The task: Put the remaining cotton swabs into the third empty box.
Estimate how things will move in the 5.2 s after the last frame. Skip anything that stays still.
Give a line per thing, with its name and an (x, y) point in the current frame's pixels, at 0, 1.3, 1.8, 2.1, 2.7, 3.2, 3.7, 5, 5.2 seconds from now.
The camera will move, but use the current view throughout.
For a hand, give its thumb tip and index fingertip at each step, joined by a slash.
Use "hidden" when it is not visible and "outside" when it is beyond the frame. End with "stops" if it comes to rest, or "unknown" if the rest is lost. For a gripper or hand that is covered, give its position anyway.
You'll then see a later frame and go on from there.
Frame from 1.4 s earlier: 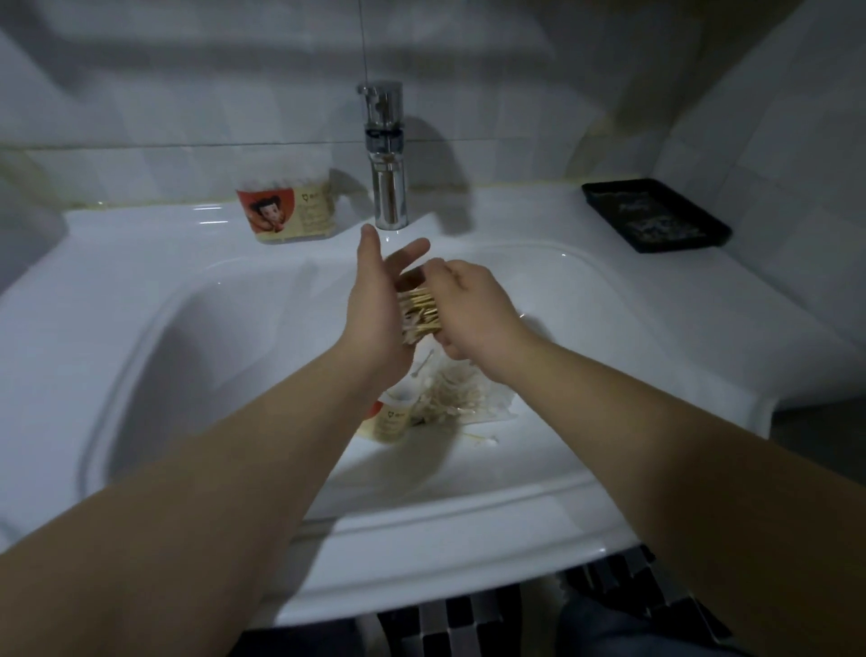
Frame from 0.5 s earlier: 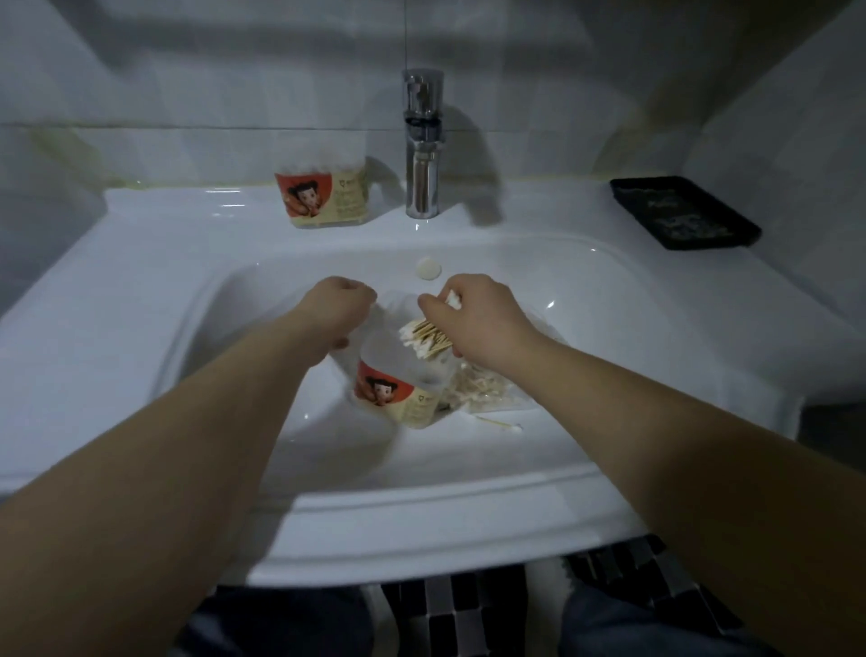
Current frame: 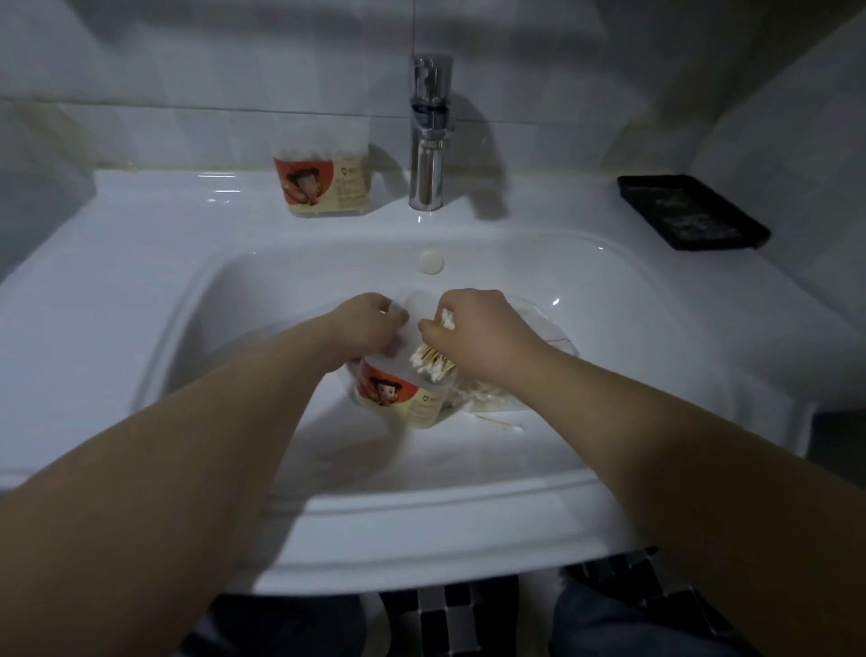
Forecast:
clear plastic zip bag of swabs: (492, 393) (492, 393) (492, 393) (492, 393) (492, 393) (492, 393) (492, 393) (492, 393) (517, 387)
single cotton swab: (499, 423) (499, 423) (499, 423) (499, 423) (499, 423) (499, 423) hidden (450, 267) (464, 272)
left hand: (405, 304)/(404, 320) (409, 305)/(404, 316) (409, 308)/(407, 320) (411, 308)/(410, 314) (412, 311)/(409, 316) (411, 311)/(406, 315) (406, 296)/(402, 283) (451, 262)/(468, 264) (470, 263)/(483, 263)
right hand: (422, 319)/(441, 330) (456, 327)/(426, 295) (438, 331)/(428, 321) (454, 312)/(430, 286) (445, 360)/(421, 355) (441, 371)/(424, 372) (517, 427)/(530, 423) (526, 339)/(507, 354) (500, 368)/(501, 379)

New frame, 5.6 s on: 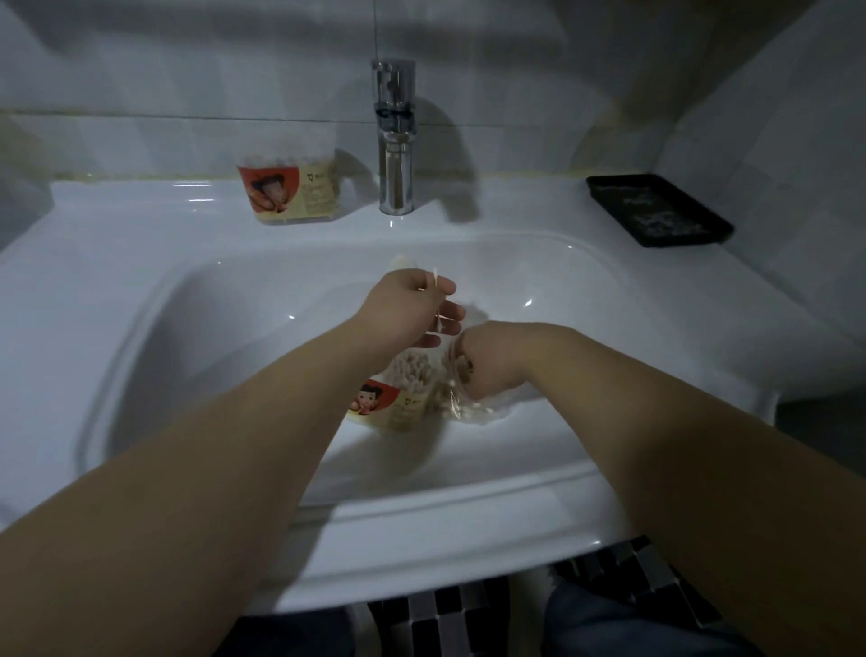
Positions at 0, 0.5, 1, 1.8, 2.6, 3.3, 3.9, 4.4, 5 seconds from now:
clear plastic zip bag of swabs: (479, 393) (478, 389) (482, 394) (485, 377) stops
bunch of cotton swabs: hidden hidden hidden (494, 331) (500, 308) (476, 282) (474, 279) (468, 274) (473, 285)
left hand: (436, 289)/(451, 291) (445, 285)/(460, 292) (446, 292)/(464, 300) (434, 337)/(429, 350) (436, 294)/(448, 299) (453, 264)/(464, 277) (405, 284)/(427, 268) (442, 266)/(448, 273) (427, 244)/(443, 267)
right hand: (468, 383)/(481, 390) (473, 367)/(474, 378) (475, 374)/(487, 380) (501, 330)/(486, 337) (501, 313)/(490, 310) (473, 288)/(466, 279) (470, 288)/(465, 279) (464, 280)/(458, 271) (465, 289)/(464, 290)

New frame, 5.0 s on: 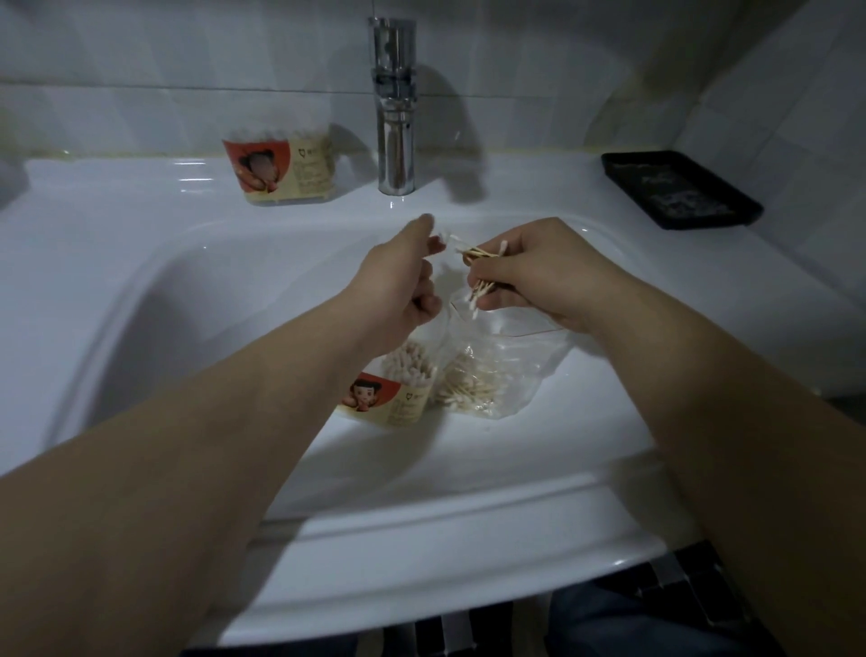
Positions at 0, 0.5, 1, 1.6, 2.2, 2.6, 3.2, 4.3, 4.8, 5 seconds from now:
bunch of cotton swabs: (480, 270) (471, 279) (468, 283) (484, 273) (470, 276) (448, 286) (453, 266) (454, 259) (451, 261) (449, 269)
left hand: (430, 224)/(447, 250) (464, 248)/(456, 265) (427, 252)/(443, 255) (414, 238)/(433, 253) (467, 272)/(446, 270) (466, 276)/(477, 282) (461, 266)/(477, 281) (481, 247)/(478, 285) (474, 260)/(473, 289) (469, 265)/(487, 295)
right hand: (472, 274)/(471, 276) (466, 274)/(458, 283) (462, 293)/(452, 279) (471, 266)/(465, 253) (483, 262)/(471, 250) (478, 268)/(470, 262) (482, 256)/(488, 241) (505, 266)/(485, 243) (505, 253)/(489, 238) (491, 273)/(474, 259)

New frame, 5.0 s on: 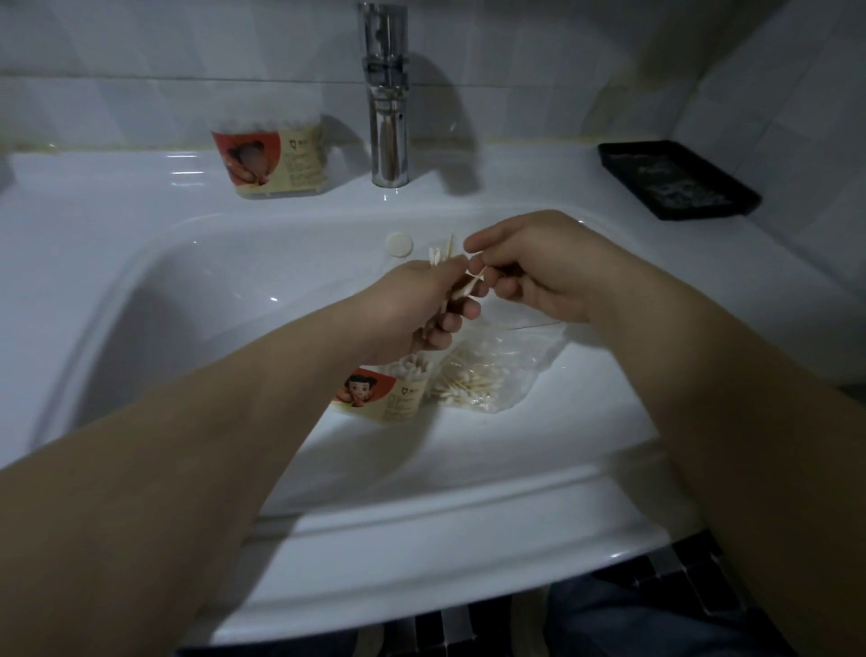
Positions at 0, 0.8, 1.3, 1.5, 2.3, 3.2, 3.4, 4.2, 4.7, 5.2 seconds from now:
clear plastic zip bag of swabs: (491, 360) (491, 360) (488, 366) (481, 379) (476, 393) (478, 366) (478, 364) (492, 366) stops
bunch of cotton swabs: (444, 261) (432, 258) (423, 256) (428, 257) (432, 260) (437, 281) (436, 286) (430, 262) (435, 258) (440, 263)
small bunch of cotton swabs: hidden hidden hidden hidden hidden (474, 312) (480, 307) (490, 276) (484, 271) (488, 285)
left hand: (464, 257)/(482, 288) (469, 256)/(464, 279) (464, 266)/(435, 275) (468, 268)/(436, 274) (471, 269)/(451, 279) (447, 307)/(434, 309) (435, 313)/(431, 317) (447, 289)/(446, 300) (479, 298)/(446, 282) (466, 309)/(436, 288)
right hand: (486, 265)/(469, 251) (463, 230)/(442, 241) (495, 327)/(470, 335) (478, 350)/(462, 362) (476, 378)/(485, 383) (482, 326)/(466, 324) (492, 315)/(476, 307) (491, 285)/(484, 276) (481, 296)/(473, 284) (477, 272)/(481, 281)

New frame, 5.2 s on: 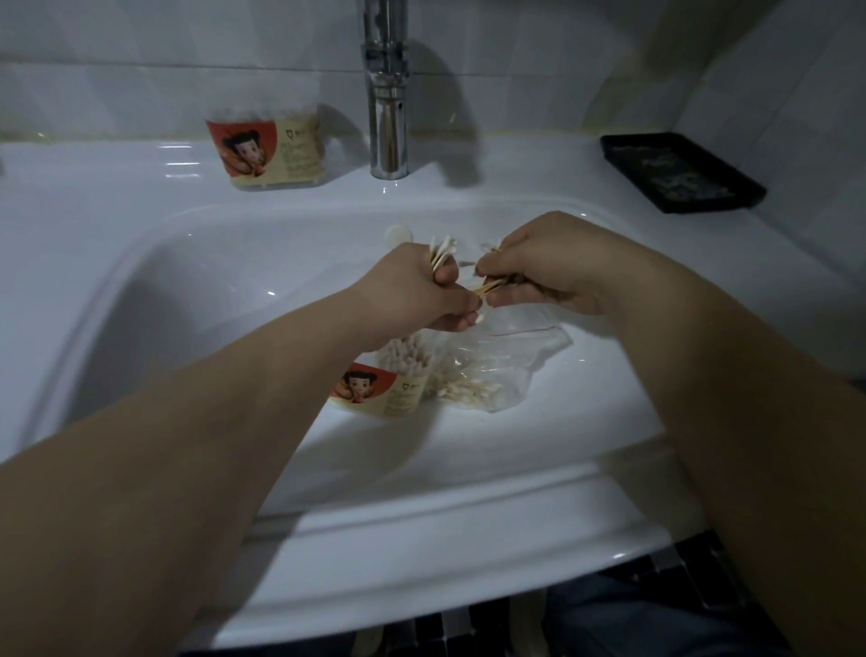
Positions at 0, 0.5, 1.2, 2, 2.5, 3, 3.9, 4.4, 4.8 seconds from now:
bunch of cotton swabs: (441, 256) (451, 266) (423, 243) (384, 235) (422, 236) (413, 236) (417, 247) (417, 271) (402, 234)
small bunch of cotton swabs: (490, 279) (489, 258) (480, 270) (473, 278) (470, 248) (471, 266) (472, 289) (472, 254) (469, 254)
left hand: (467, 303)/(437, 282) (450, 288)/(465, 289) (473, 231)/(458, 268) (403, 238)/(417, 245) (466, 225)/(461, 254) (464, 223)/(456, 251) (448, 245)/(451, 272) (434, 223)/(462, 264) (452, 222)/(455, 238)
right hand: (479, 265)/(483, 275) (486, 244)/(488, 251) (463, 267)/(466, 280) (471, 263)/(477, 281) (465, 250)/(456, 258) (463, 259)/(443, 248) (467, 275)/(462, 301) (468, 237)/(446, 239) (463, 235)/(441, 235)

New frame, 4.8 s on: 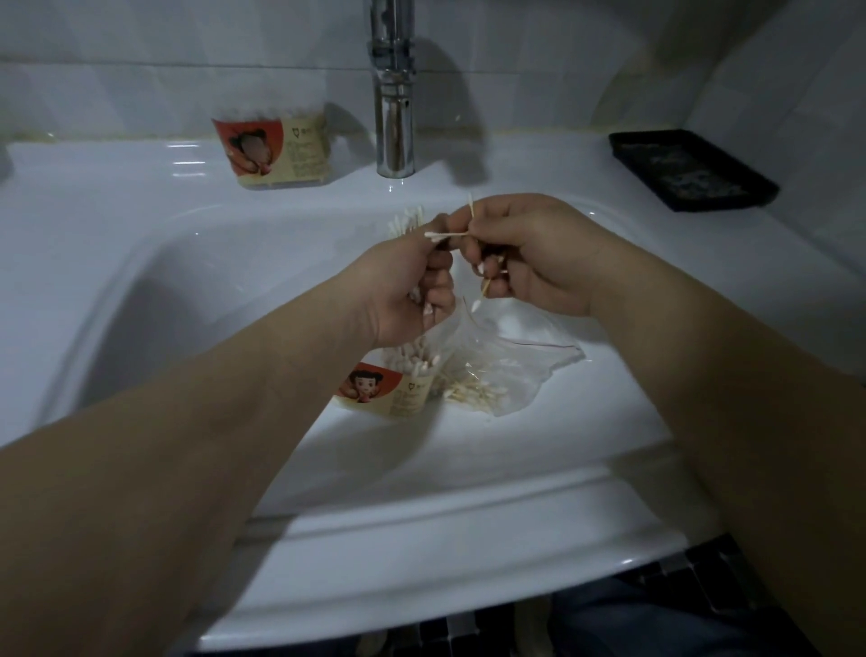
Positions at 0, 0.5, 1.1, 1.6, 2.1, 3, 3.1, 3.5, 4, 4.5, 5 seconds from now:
bunch of cotton swabs: (409, 233) (411, 229) (420, 233) (410, 241) (404, 233) (446, 251) (446, 251) (429, 245) (428, 249) (427, 247) (410, 238)
small bunch of cotton swabs: (476, 253) (474, 258) (476, 281) (485, 295) (490, 296) hidden hidden hidden hidden hidden hidden
left hand: (459, 221)/(462, 237) (457, 201)/(458, 251) (458, 227)/(466, 251) (434, 242)/(453, 258) (435, 222)/(447, 248) (470, 268)/(488, 286) (476, 264)/(487, 284) (463, 255)/(468, 264) (457, 246)/(466, 268) (457, 258)/(475, 261) (450, 240)/(443, 262)
right hand: (470, 234)/(447, 234) (467, 232)/(444, 209) (462, 255)/(453, 271) (463, 256)/(456, 274) (479, 270)/(471, 257) (482, 262)/(479, 230) (477, 251)/(481, 220) (459, 265)/(442, 218) (426, 336)/(420, 211) (428, 314)/(427, 217) (503, 330)/(473, 349)

